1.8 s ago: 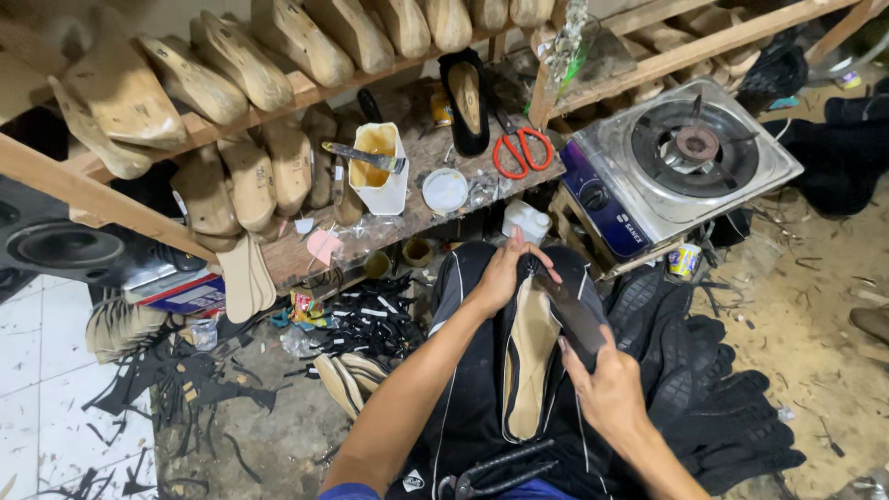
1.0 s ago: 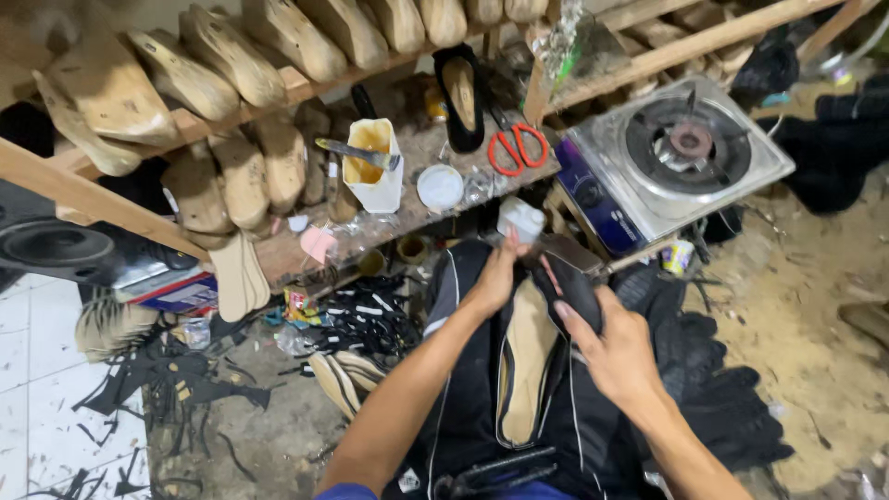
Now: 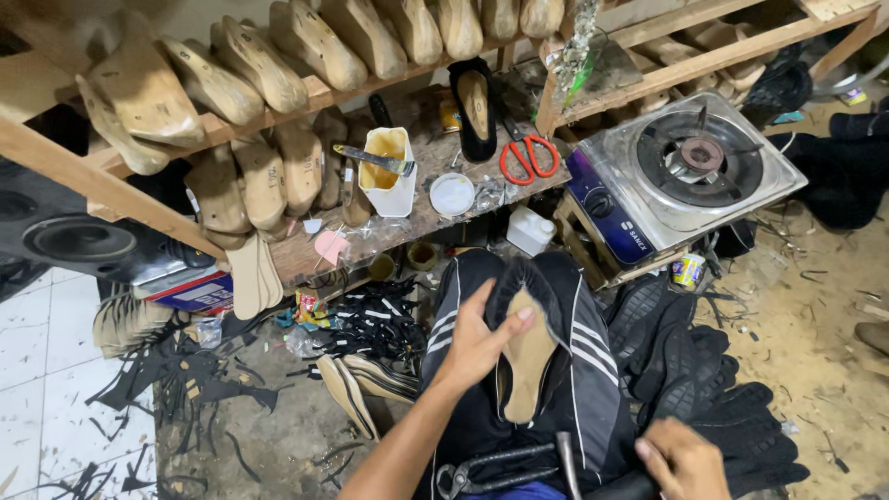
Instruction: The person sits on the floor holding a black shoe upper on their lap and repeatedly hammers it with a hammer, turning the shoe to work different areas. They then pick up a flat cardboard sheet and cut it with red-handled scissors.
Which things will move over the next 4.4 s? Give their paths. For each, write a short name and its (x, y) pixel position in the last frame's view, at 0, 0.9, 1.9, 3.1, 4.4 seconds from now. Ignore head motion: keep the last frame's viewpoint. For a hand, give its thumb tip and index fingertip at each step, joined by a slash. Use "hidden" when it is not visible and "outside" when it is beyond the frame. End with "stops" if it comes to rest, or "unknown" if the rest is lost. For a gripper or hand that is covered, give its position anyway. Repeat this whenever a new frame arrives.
black shoe upper on wooden last: (526, 347) (601, 302) (539, 321) (526, 297) (531, 320)
metal hammer with black handle: (600, 486) (581, 483) stops
left hand: (530, 313)/(523, 291) (532, 321)/(548, 288) (522, 312)/(491, 260) (527, 293)/(526, 230) (539, 350)/(538, 282)
right hand: (643, 446)/(645, 437) (618, 376)/(620, 333) (555, 432)/(557, 441) (526, 283)/(535, 233) (540, 343)/(558, 304)

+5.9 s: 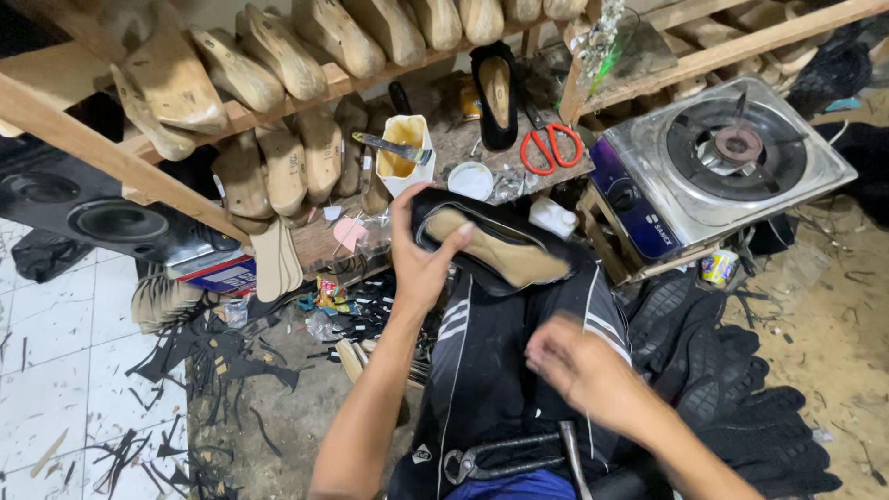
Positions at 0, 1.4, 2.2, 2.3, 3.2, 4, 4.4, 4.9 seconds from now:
black shoe upper on wooden last: (493, 244) (523, 268) (514, 274) (514, 275) (519, 275) (523, 272) stops
dark metal pincers: (503, 458) (566, 304) (519, 335) (519, 336) (528, 331) (534, 319) (548, 307) (559, 304)
left hand: (469, 231)/(426, 188) (499, 297)/(506, 251) (479, 317)/(486, 275) (478, 317)/(486, 275) (498, 301)/(504, 262) (515, 291)/(524, 246) (515, 295)/(523, 246) (533, 286)/(532, 240)
right hand: (534, 362)/(537, 351) (549, 313)/(560, 313) (506, 346)/(520, 339) (506, 348)/(521, 343) (536, 357)/(539, 336) (542, 338)/(550, 328) (570, 354)/(568, 322) (591, 341)/(584, 319)

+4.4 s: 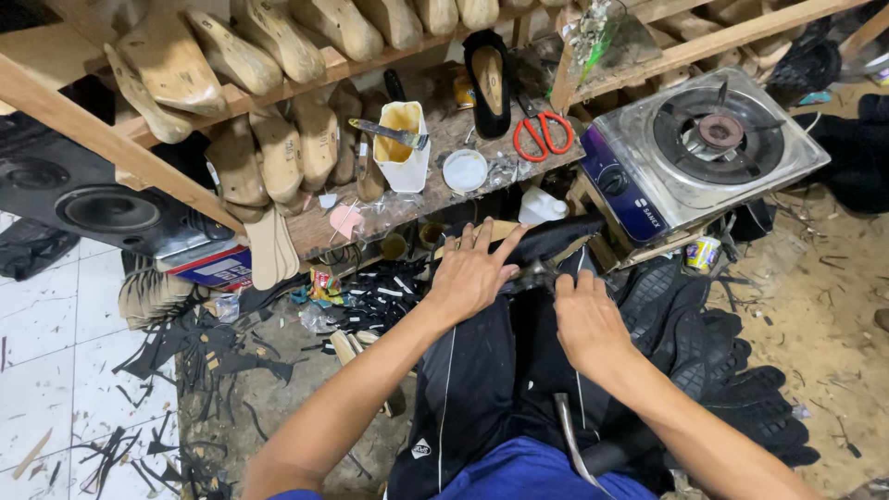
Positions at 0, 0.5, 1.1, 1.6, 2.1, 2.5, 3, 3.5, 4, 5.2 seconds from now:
metal hammer with black handle: (590, 456) (590, 456) (590, 456) (590, 456) (590, 456) (633, 461) (626, 263) (673, 267) (591, 256) (508, 241)
dark metal pincers: (547, 281) (557, 278) (574, 271) (574, 279) (510, 448) (516, 438) stops
left hand: (515, 270)/(522, 223) (533, 261)/(531, 217) (547, 250)/(545, 213) (566, 239)/(559, 220) (568, 249)/(558, 229) (528, 288)/(540, 231) (537, 266)/(547, 230) (534, 265)/(539, 224) (525, 261)/(496, 222) (474, 256)/(468, 224)
right hand: (569, 325)/(567, 295) (589, 312)/(582, 292) (594, 301)/(592, 280) (581, 295)/(587, 285) (562, 443)/(556, 418) (670, 466)/(642, 428) (615, 279)/(624, 272) (624, 265)/(617, 272) (561, 279)/(566, 263) (509, 288)/(514, 271)

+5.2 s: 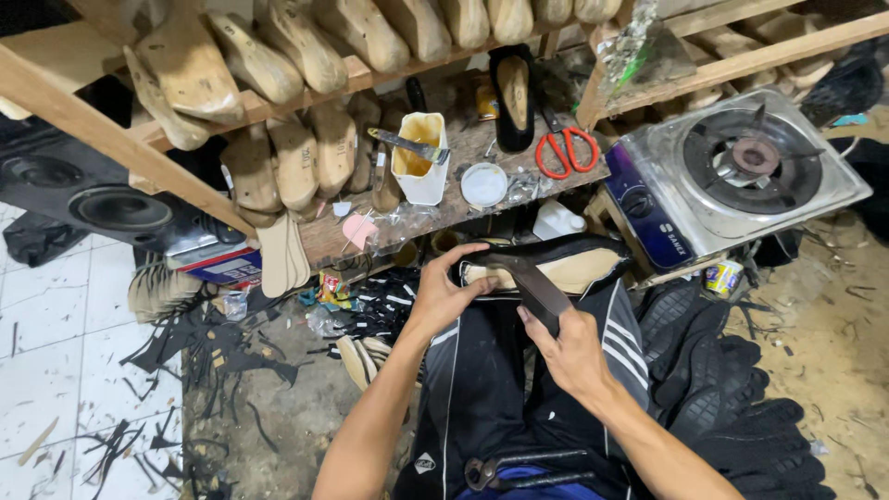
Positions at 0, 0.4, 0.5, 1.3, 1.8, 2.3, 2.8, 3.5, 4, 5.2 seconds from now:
black shoe upper on wooden last: (542, 268) (542, 267) (541, 270) (545, 239) (549, 277) (551, 283) (553, 282) (547, 278) (559, 274) (555, 290)
metal hammer with black handle: (539, 294) (567, 302) (571, 309) outside stops
dark metal pincers: (525, 471) (525, 471) (525, 471) (525, 471) (512, 470) (569, 340) (560, 339) (573, 314) (585, 307) (542, 346)
left hand: (493, 285)/(487, 250) (493, 285)/(488, 250) (496, 287)/(489, 251) (544, 276)/(549, 190) (540, 298)/(544, 256) (526, 300)/(530, 274) (523, 315)/(535, 285) (548, 294)/(545, 262) (575, 280)/(576, 249) (510, 340)/(516, 291)
right hand: (528, 322)/(533, 304) (549, 324)/(555, 300) (558, 323)/(566, 299) (637, 468)/(648, 458) (517, 472)/(513, 446) (560, 361)/(559, 354) (547, 353)/(560, 350) (587, 350)/(589, 328) (602, 351)/(603, 321) (529, 369)/(538, 368)

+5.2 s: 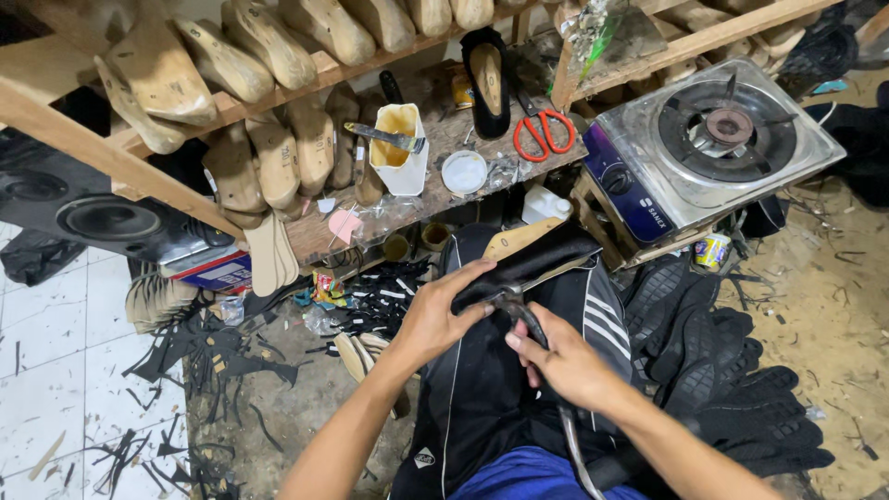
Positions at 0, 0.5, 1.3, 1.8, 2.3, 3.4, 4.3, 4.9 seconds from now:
black shoe upper on wooden last: (528, 261) (525, 263) (526, 263) (528, 260) (530, 258) (534, 261) (531, 263) (552, 262)
dark metal pincers: (528, 322) (519, 325) (512, 316) (514, 315) (519, 309) (496, 462) (528, 452) (528, 452)
left hand: (489, 313)/(491, 265) (485, 315)/(489, 264) (481, 299)/(485, 263) (490, 292)/(490, 257) (500, 287)/(500, 251) (530, 271)/(525, 237) (576, 235)/(579, 208) (528, 280)/(522, 246)
right hand: (511, 342)/(521, 340) (500, 337)/(510, 323) (531, 341)/(527, 328) (530, 338)/(531, 326) (541, 338)/(538, 322) (511, 485)/(503, 456) (583, 421)/(576, 396) (610, 301)/(627, 260)

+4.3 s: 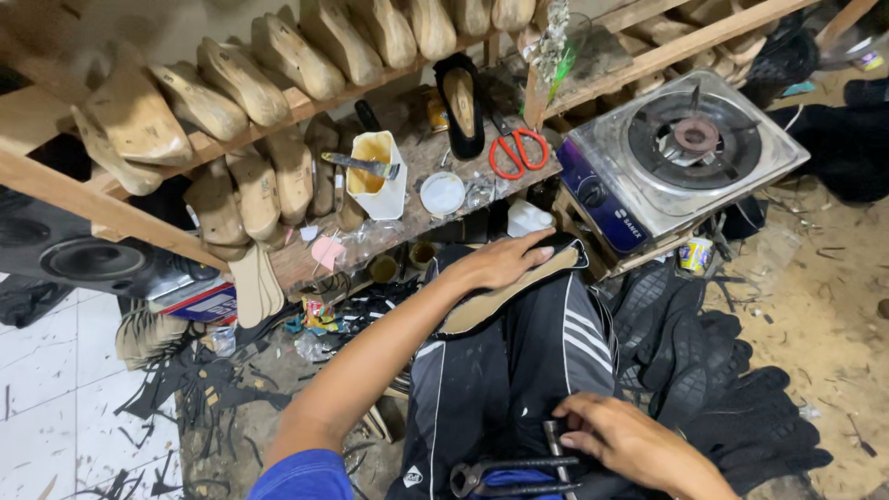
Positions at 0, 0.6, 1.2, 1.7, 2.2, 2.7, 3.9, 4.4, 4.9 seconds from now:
black shoe upper on wooden last: (508, 282) (526, 281) (525, 271) (466, 327) (442, 320) (432, 254) (397, 236) (428, 239) (517, 321)
dark metal pincers: (513, 478) (513, 478) (513, 478) (513, 478) (488, 474) (510, 328) (499, 178) (510, 156) (585, 300)
left hand: (549, 253)/(552, 226) (503, 301)/(496, 267) (517, 321)/(498, 238) (474, 349)/(433, 263) (465, 340)/(406, 272) (453, 267)/(408, 199) (407, 233)/(354, 181) (441, 237)/(393, 173) (538, 327)/(517, 247)
right hand: (565, 441)/(558, 415) (585, 317)/(599, 276) (533, 303)/(566, 240) (488, 354)/(500, 296) (492, 478)/(497, 455) (498, 339)/(498, 337) (494, 195)/(500, 184) (506, 177)/(509, 174) (573, 322)/(571, 316)

